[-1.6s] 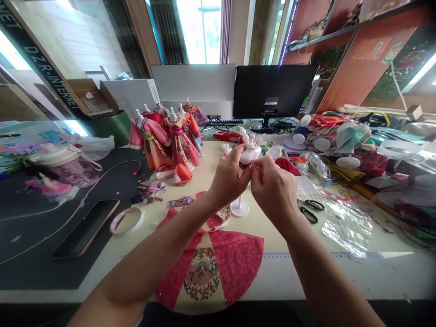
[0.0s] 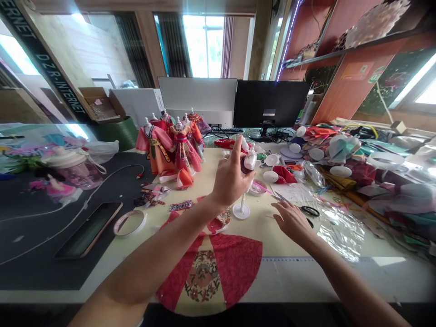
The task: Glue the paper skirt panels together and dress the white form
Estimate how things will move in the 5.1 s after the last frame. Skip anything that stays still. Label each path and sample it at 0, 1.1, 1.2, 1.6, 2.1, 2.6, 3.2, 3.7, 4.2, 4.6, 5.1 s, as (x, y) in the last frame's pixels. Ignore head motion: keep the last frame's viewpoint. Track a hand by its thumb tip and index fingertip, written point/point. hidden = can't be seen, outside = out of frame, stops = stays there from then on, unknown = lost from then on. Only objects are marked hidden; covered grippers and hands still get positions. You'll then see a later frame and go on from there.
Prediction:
white dress form with purple bodice: (247, 174) (242, 179) (242, 179) (241, 179) (241, 168) stops
small purple patterned strip: (181, 206) (181, 206) (181, 206) (181, 206) (181, 206) (181, 206) (181, 206) (182, 203) (184, 204) (179, 196) hidden
left hand: (253, 171)/(243, 135) (246, 159)/(243, 147) (247, 157)/(245, 153) (239, 155)/(239, 150) (195, 179)/(196, 177) (179, 195)/(181, 193) (148, 197)/(152, 200) (190, 205)/(184, 206) (188, 207)/(185, 206) (175, 197)/(180, 199) (163, 188)/(159, 182)
right hand: (275, 213)/(269, 207) (244, 185)/(243, 177) (243, 184)/(242, 177) (242, 183)/(240, 176) (241, 171)/(246, 169) (240, 170)/(241, 161) (252, 179)/(257, 170) (227, 211)/(223, 204) (226, 213)/(222, 207) (228, 211)/(224, 208) (229, 210)/(227, 208)

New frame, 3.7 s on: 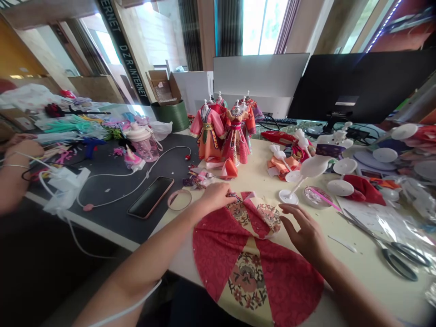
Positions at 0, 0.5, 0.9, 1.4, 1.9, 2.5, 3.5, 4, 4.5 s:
roll of white tape: (180, 200) (180, 200) (180, 200) (180, 200) (180, 200) (180, 200) (181, 199) (246, 222) (270, 220)
small purple patterned strip: (231, 194) (231, 196) (227, 186) hidden hidden hidden hidden hidden hidden
left hand: (235, 197)/(229, 197) (232, 199)/(229, 197) (221, 186)/(225, 189) (211, 174)/(207, 167) (230, 198)/(239, 197) (242, 205)/(245, 201) (188, 204)/(186, 206) (243, 223)/(244, 226) (217, 197)/(218, 185)
right hand: (282, 217)/(278, 208) (279, 219)/(274, 211) (282, 217)/(277, 212) (283, 216)/(279, 212) (277, 218)/(273, 215) (270, 236)/(268, 230) (277, 222)/(273, 216) (282, 226)/(273, 213) (279, 231)/(278, 229)

